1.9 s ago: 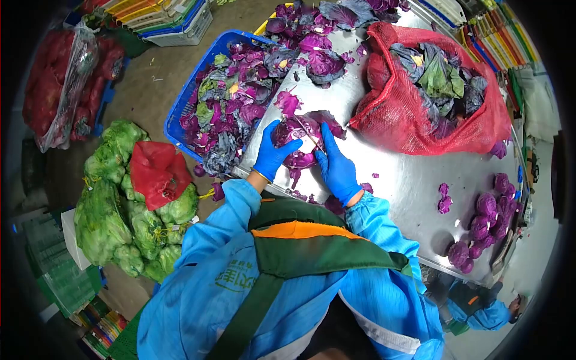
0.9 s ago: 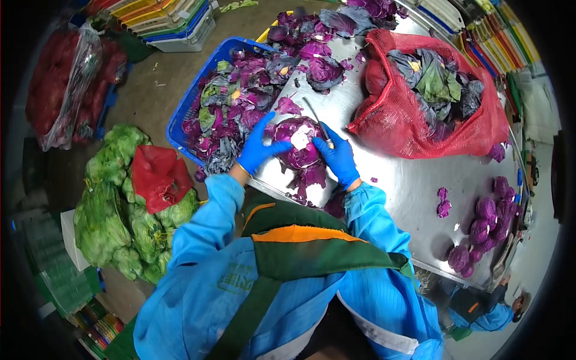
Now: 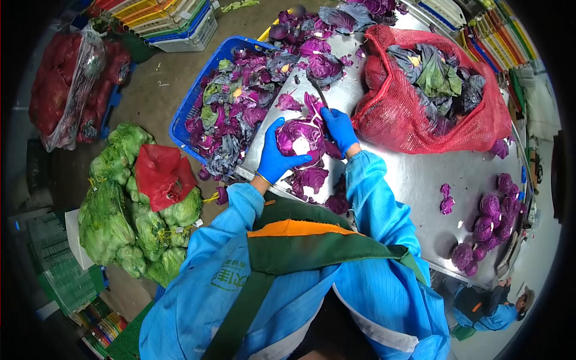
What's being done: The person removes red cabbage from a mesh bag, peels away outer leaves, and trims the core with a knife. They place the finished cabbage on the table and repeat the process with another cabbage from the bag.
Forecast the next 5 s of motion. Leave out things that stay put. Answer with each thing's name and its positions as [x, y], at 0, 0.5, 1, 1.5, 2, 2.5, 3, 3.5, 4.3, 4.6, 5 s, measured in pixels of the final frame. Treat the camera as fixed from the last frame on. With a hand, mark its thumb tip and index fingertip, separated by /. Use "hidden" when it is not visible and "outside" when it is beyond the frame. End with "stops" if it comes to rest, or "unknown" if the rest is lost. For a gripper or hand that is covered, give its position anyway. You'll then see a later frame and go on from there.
red cabbage head: [300, 141] [298, 140] [299, 140] [293, 141] [286, 141] [294, 146] [297, 143] [297, 142] [305, 138] [297, 141] [304, 146]
knife with wooden handle: [324, 102] [322, 128] [323, 121] [342, 128] [316, 115] [323, 148] [321, 128] [331, 132] [339, 127] [329, 136] [345, 146]
left hand: [310, 158]/[283, 120] [309, 151]/[276, 122] [308, 149]/[276, 121] [297, 155]/[275, 119] [301, 153]/[267, 118] [301, 166]/[285, 123] [306, 163]/[279, 119] [302, 168]/[280, 118] [303, 159]/[286, 114] [306, 159]/[269, 129] [313, 167]/[283, 128]
right hand: [322, 108]/[320, 114] [320, 138]/[326, 120] [322, 139]/[325, 121] [328, 135]/[337, 125] [306, 133]/[318, 120] [320, 152]/[320, 149] [313, 145]/[317, 132] [326, 147]/[332, 120] [328, 129]/[334, 128] [326, 140]/[328, 134] [336, 149]/[341, 123]

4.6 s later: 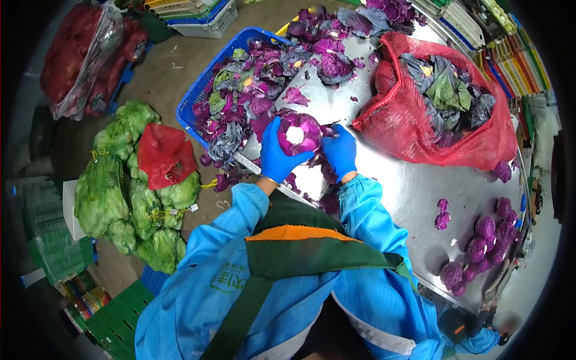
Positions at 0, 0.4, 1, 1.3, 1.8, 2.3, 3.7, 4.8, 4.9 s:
red cabbage head: [299, 134] [305, 139] [305, 134] [303, 148] [307, 146] stops
knife with wooden handle: [331, 133] [345, 143] [343, 121] [343, 113] [314, 125] [322, 128] [337, 141] [319, 125] [319, 121]
left hand: [306, 153]/[272, 118] [311, 161]/[286, 118] [313, 157]/[290, 114] [304, 173]/[290, 128] [321, 157]/[303, 123] [318, 163]/[311, 125] [312, 164]/[309, 126] [310, 161]/[310, 124] [309, 160]/[310, 121]
right hand: [328, 137]/[331, 132] [337, 146]/[344, 120] [319, 137]/[325, 115] [343, 117]/[346, 115] [312, 142]/[316, 114] [326, 146]/[321, 124] [321, 158]/[326, 131] [322, 140]/[321, 125] [321, 136]/[321, 124]

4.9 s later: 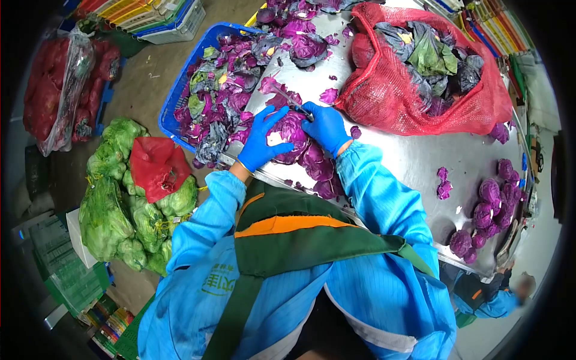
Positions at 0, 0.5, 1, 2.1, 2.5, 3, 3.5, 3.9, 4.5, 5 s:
red cabbage head: [289, 136] [271, 158] [267, 145] [275, 146] [276, 144] [272, 142] [274, 147] [271, 157] [283, 151] [274, 144]
knife with wooden handle: [298, 108] [325, 113] [320, 107] [306, 147] [313, 142] [293, 132] [307, 128] [297, 124] [286, 119] [308, 101]
left hand: [293, 150]/[287, 110] [278, 176]/[269, 141] [284, 150]/[259, 127] [288, 147]/[260, 126] [286, 144]/[260, 121] [283, 144]/[261, 120] [281, 151]/[264, 123] [284, 169]/[256, 133] [295, 172]/[266, 134] [280, 166]/[263, 125]
right hand: [302, 122]/[300, 110] [308, 125]/[311, 103] [301, 128]/[310, 108] [293, 154]/[293, 153] [304, 155]/[302, 149] [291, 145]/[294, 120] [302, 139]/[304, 125] [285, 136]/[293, 111] [285, 140]/[292, 123] [288, 117]/[298, 97]

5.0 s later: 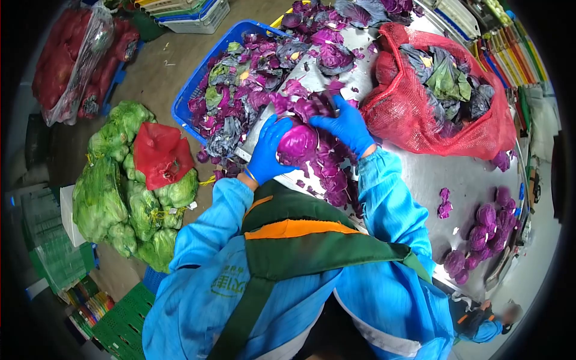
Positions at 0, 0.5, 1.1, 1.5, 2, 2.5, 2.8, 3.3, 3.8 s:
red cabbage head: [297, 144] [283, 140] [289, 135] [280, 122] [282, 119] [279, 123] [282, 125] [284, 125] [261, 123]
knife with wooden handle: [335, 108] [344, 100] [327, 135] [308, 110] [346, 117] [288, 105] [331, 93] [300, 111] [337, 107]
left hand: [298, 167]/[289, 124] [283, 169]/[268, 123] [288, 145]/[273, 119] [284, 151]/[272, 101] [281, 142]/[275, 100] [291, 134]/[274, 101] [288, 141]/[278, 104] [286, 143]/[292, 101] [259, 135]/[246, 102]
right hand: [314, 119]/[324, 103] [330, 109]/[343, 100] [306, 140]/[311, 126] [284, 121]/[301, 105] [325, 122]/[340, 112] [290, 119]/[294, 104] [320, 97]/[329, 100] [299, 129]/[306, 117] [322, 110]/[323, 112]

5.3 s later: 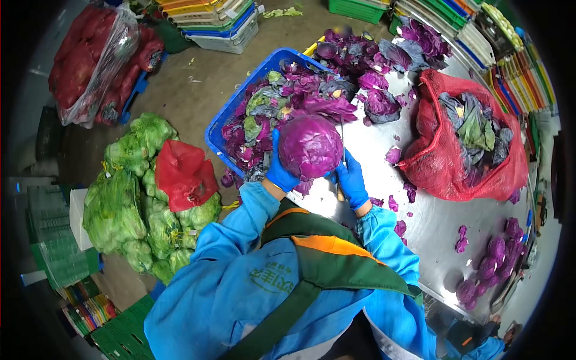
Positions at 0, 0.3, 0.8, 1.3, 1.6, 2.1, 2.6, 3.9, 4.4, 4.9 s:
red cabbage head: [310, 147] [319, 147] [318, 142] [323, 158] [326, 179] [324, 195] [324, 199] [330, 194] [327, 187] [312, 150]
knife with wooden handle: [342, 155] [359, 154] [365, 152] [376, 167] [353, 169] [366, 197] [343, 189] [371, 187] [378, 191] [368, 178]
left hand: [272, 130]/[308, 126] [299, 130]/[322, 128] [303, 154]/[297, 129] [311, 168]/[310, 131] [319, 196]/[327, 147] [318, 210]/[330, 166] [322, 211]/[330, 170] [320, 221]/[332, 171] [320, 215]/[320, 160] [290, 152]/[306, 143]
right hand: [334, 159]/[337, 143] [344, 157]/[351, 133] [338, 166]/[350, 148] [357, 168]/[359, 149] [349, 195]/[353, 163] [354, 200]/[356, 183] [347, 203]/[350, 189] [353, 197]/[354, 181] [365, 192]/[367, 189] [360, 186]/[364, 170]

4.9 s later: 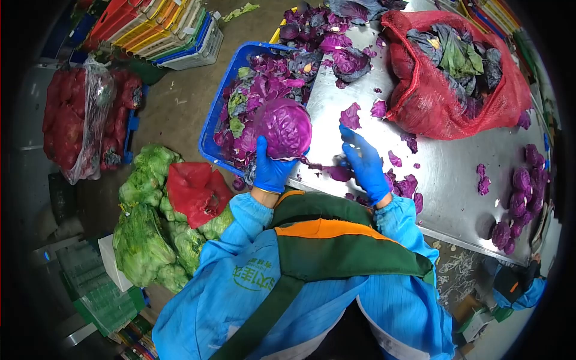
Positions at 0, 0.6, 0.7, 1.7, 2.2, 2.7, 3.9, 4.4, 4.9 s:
red cabbage head: [284, 129] [312, 134] [312, 135] [318, 115] [327, 123] [322, 118] [355, 122] [499, 202] [511, 236]
knife with wooden handle: [354, 139] [341, 129] [343, 129] [334, 125] [341, 129] [338, 130] [400, 116] [479, 225] hidden
left hand: [261, 138]/[278, 124] [315, 141]/[298, 133] [320, 153]/[284, 124] [325, 139]/[304, 91] [329, 144]/[318, 98] [328, 142]/[311, 94] [309, 102]/[347, 108] [459, 195]/[463, 180] [438, 90]/[434, 74]
right hand: [342, 149]/[343, 132] [332, 149]/[338, 142] [335, 149]/[340, 145] [335, 142]/[338, 138] [341, 138]/[344, 139] [335, 144]/[339, 144] [378, 154]/[391, 98] [499, 227]/[496, 207] [512, 249]/[509, 244]

